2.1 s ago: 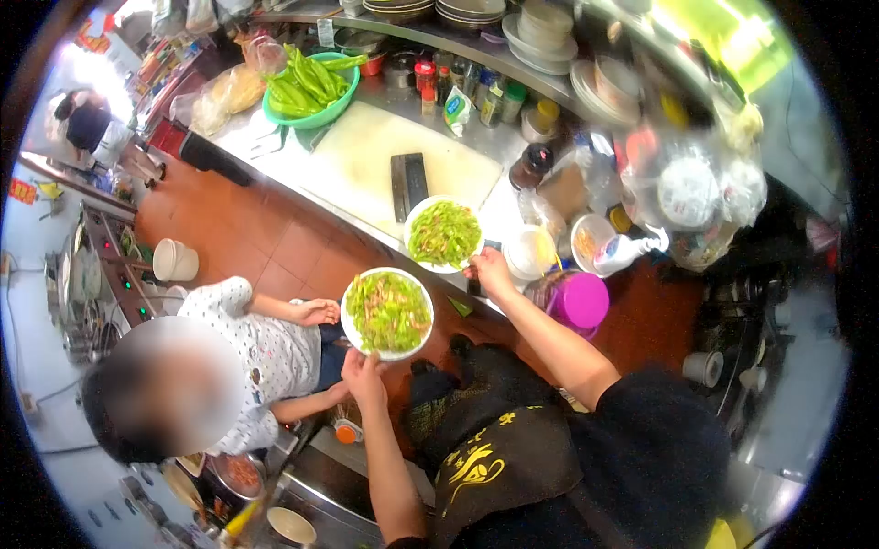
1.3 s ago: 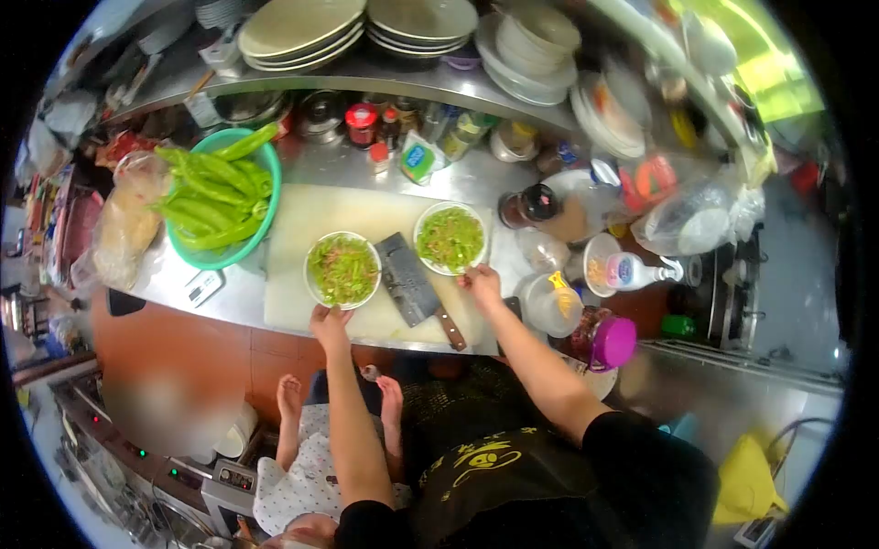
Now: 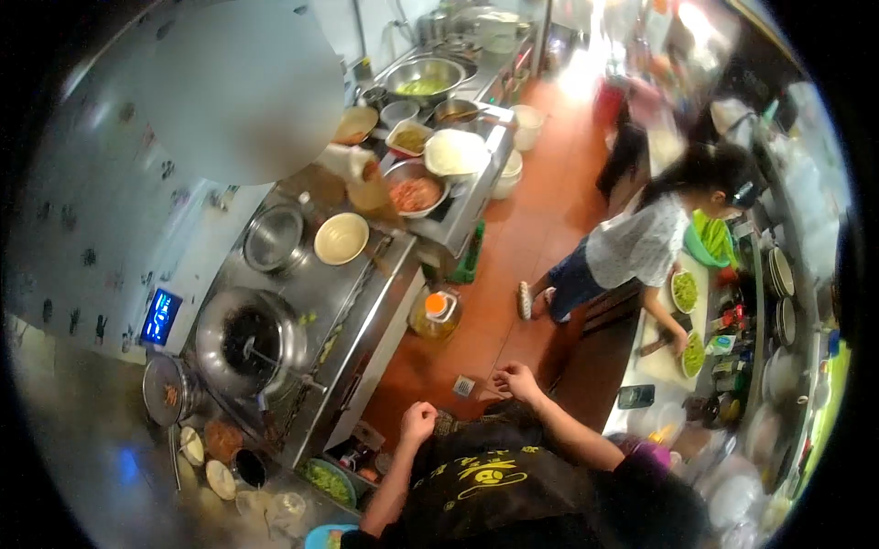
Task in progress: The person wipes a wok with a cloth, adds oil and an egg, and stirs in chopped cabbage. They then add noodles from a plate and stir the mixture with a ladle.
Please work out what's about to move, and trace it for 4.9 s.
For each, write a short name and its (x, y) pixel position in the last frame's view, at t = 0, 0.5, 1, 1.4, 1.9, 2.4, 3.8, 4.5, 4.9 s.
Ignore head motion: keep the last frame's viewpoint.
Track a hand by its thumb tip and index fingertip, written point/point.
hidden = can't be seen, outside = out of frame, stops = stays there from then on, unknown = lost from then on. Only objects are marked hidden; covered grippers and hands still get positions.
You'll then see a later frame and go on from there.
cream water-scooping bowl: (342, 239) (342, 239) (306, 247) (261, 213) (253, 234) (222, 277) (258, 220) (250, 234) (224, 266)
left hand: (433, 412)/(432, 414) (348, 471)/(346, 476) (333, 450)/(335, 455) (324, 439)/(324, 442) (303, 447)/(302, 450) (258, 425)/(269, 426) (268, 428)/(279, 423) (200, 340)/(209, 346) (200, 349)/(208, 355)
right hand: (498, 371)/(498, 370) (356, 301)/(359, 306) (324, 250)/(324, 252) (276, 211)/(282, 208) (265, 237)/(271, 239) (234, 262)/(238, 269) (263, 209)/(266, 206) (262, 230)/(265, 238) (237, 256)/(240, 265)

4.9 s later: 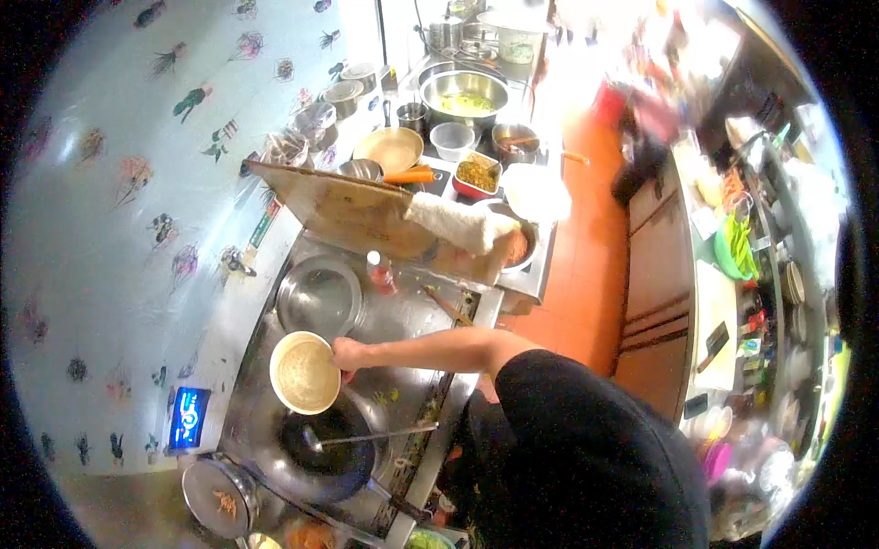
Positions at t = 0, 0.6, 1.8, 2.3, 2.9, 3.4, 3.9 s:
cream water-scooping bowl: (305, 372) (279, 387) (414, 333) stops
long steel ladle: (364, 438) (364, 438) (364, 438) (364, 438) (348, 464) (323, 490) (315, 490)
bamboo wok brush: hidden hidden (476, 546) (395, 540) (345, 350) (312, 448) (317, 453)
left hand: (310, 486)/(316, 485) outside (476, 547)/(476, 542) (492, 517)/(478, 513) (389, 471)/(394, 466) (334, 532)/(332, 527) (317, 527)/(317, 520)
right hand: (331, 363)/(336, 372) (302, 389)/(311, 381) (574, 440)/(565, 422) (460, 529)/(439, 517) (402, 375)/(391, 365) (347, 445)/(333, 442) (346, 462)/(338, 450)

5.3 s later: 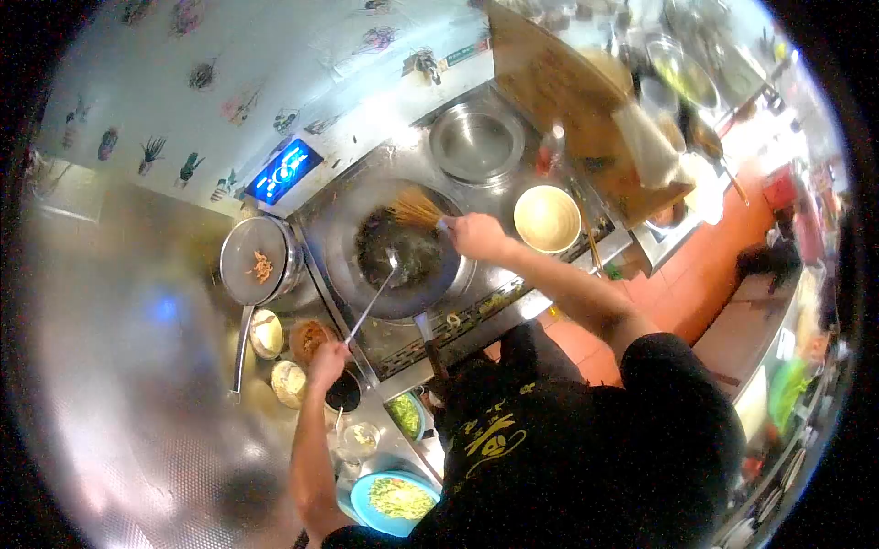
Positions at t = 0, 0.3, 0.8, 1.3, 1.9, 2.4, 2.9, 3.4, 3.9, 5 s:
long steel ladle: (371, 305) (382, 316) (391, 314) (377, 316) (384, 315) (385, 318) (380, 319) (377, 324) (385, 321) (390, 319)
bamboo wok brush: (423, 214) (398, 246) (403, 295) (386, 275) (370, 237) (436, 281) (431, 270) (380, 223) (423, 236) (399, 282)
left hand: (344, 346)/(343, 353) (369, 366)/(371, 376) (441, 367)/(427, 375) (430, 377)/(415, 387) (444, 373)/(426, 384) (443, 374)/(426, 381) (442, 373)/(428, 383) (440, 375)/(425, 386) (442, 373)/(431, 383) (447, 370)/(433, 380)
right hand: (452, 238)/(450, 232) (433, 269)/(432, 265) (444, 291)/(439, 286) (419, 296)/(408, 286) (408, 263)/(403, 252) (485, 268)/(465, 267) (465, 261)/(466, 259) (425, 238)/(426, 234) (452, 256)/(449, 250) (428, 295)/(423, 286)

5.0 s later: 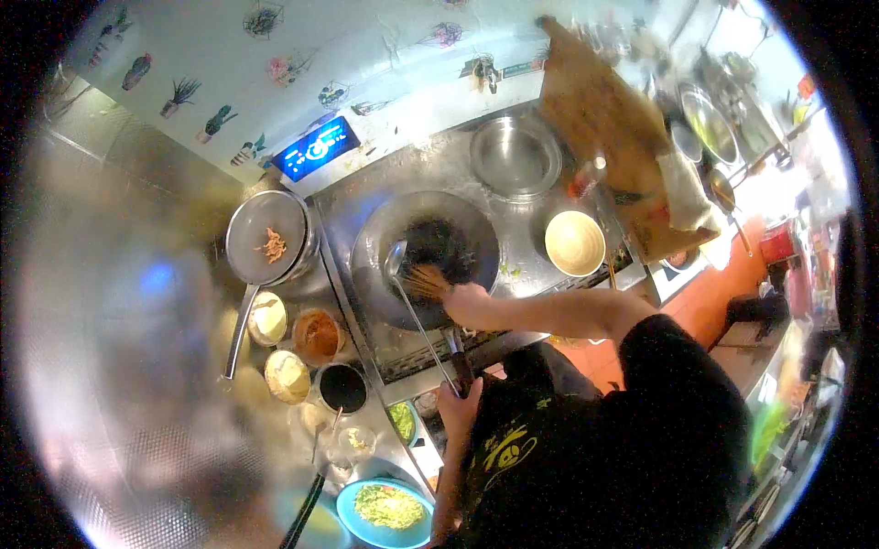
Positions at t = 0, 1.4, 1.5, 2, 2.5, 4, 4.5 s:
long steel ladle: (419, 321) (417, 328) (418, 327) (418, 330) (413, 328) (429, 401) (472, 473)
bamboo wok brush: (430, 284) (445, 249) (447, 284) (441, 238) (441, 244) (565, 345) (456, 472)
left hand: (479, 380)/(461, 389) (485, 388)/(463, 395) (487, 385)/(464, 394) (486, 389)/(463, 395) (484, 386)/(463, 396) (488, 439)/(480, 438) (504, 535)/(504, 527)
right hand: (460, 302)/(454, 292) (467, 292)/(463, 284) (469, 303)/(465, 295) (460, 271)/(463, 266) (473, 272)/(469, 261) (576, 376)/(579, 357) (474, 471)/(468, 465)

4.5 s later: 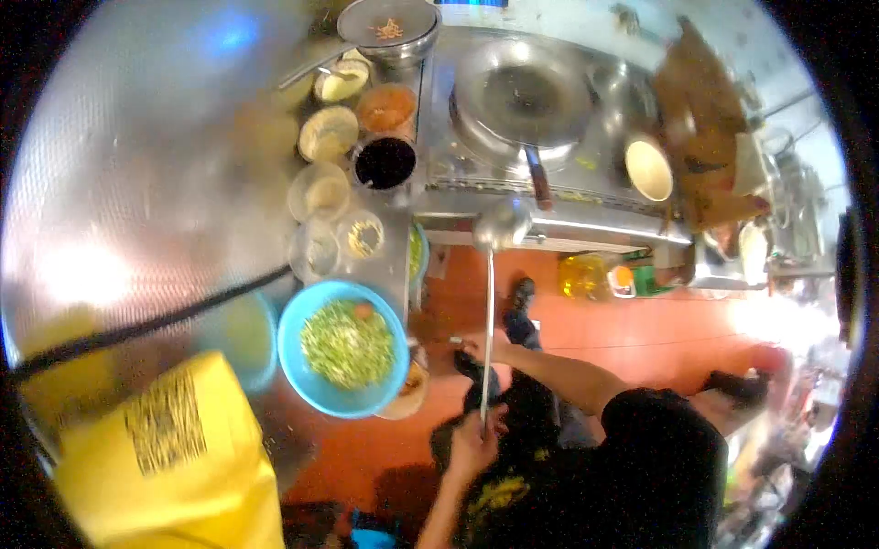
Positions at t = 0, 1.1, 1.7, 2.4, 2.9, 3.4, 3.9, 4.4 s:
steel wok: (522, 92) (522, 92) (523, 92) (524, 94) (519, 88) (528, 72) (547, 80) (560, 83)
long steel ladle: (490, 309) (664, 160) (652, 157) (643, 135) (652, 162) (659, 164) (676, 162) (668, 117)
left hand: (490, 423)/(496, 409) (555, 187)/(545, 192) (538, 170)/(533, 177) (530, 176)/(521, 185) (521, 178)/(514, 183) (535, 169)/(530, 173) (540, 177)/(528, 172) (564, 179)/(546, 168)
right hand: (463, 346)/(458, 338) (666, 211)/(666, 209) (661, 218)/(660, 226) (646, 192)/(642, 203) (647, 207)/(643, 217) (656, 210)/(650, 218) (673, 208)/(668, 214) (683, 150)/(681, 140)

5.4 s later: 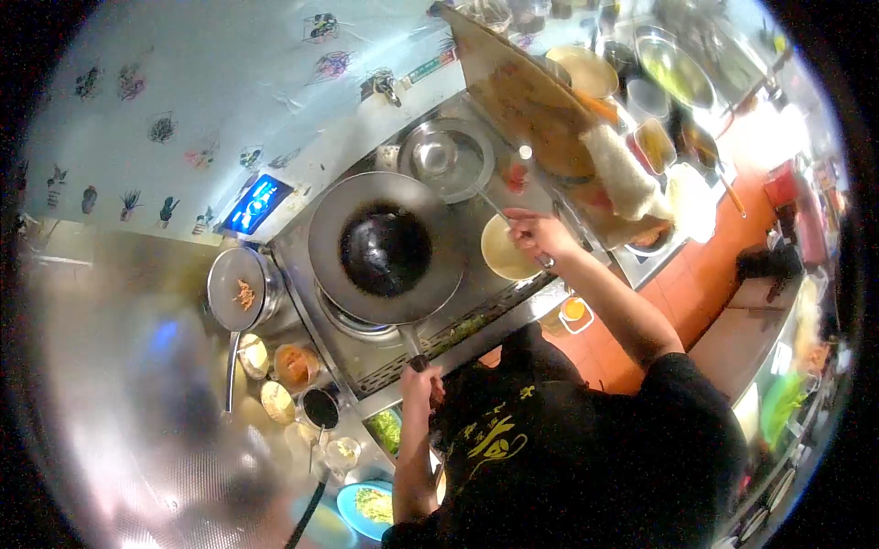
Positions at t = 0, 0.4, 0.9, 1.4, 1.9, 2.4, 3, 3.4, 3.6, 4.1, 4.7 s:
steel wok: (385, 248) (385, 239) (395, 237) (397, 238) (406, 260) (398, 277) (357, 288) (346, 290) (350, 289) (342, 293) (342, 294)
long steel ladle: (482, 196) (476, 196) (520, 253) (511, 245) stops
off-white cloth: (621, 172) (621, 172) (621, 172) (621, 161) (573, 386) (553, 352) (356, 289) (359, 287) (363, 285) (358, 254) (398, 312)
left hand: (437, 369)/(434, 375) (438, 357)/(433, 362) (438, 367)/(427, 363) (435, 369)/(412, 359) (421, 377)/(402, 361) (402, 400)/(392, 395) (406, 396)/(401, 399) (398, 385)/(394, 389) (403, 386)/(399, 390) (394, 388)/(390, 392) (395, 391)/(390, 393)
right hand: (516, 227)/(505, 214) (525, 256)/(513, 237) (562, 300)/(554, 286) (653, 224)/(653, 203) (613, 356)/(623, 350) (572, 347)/(576, 342) (392, 303)/(379, 294) (372, 299)/(353, 296) (371, 298)/(353, 294) (363, 283)/(353, 274) (370, 320)/(367, 316)

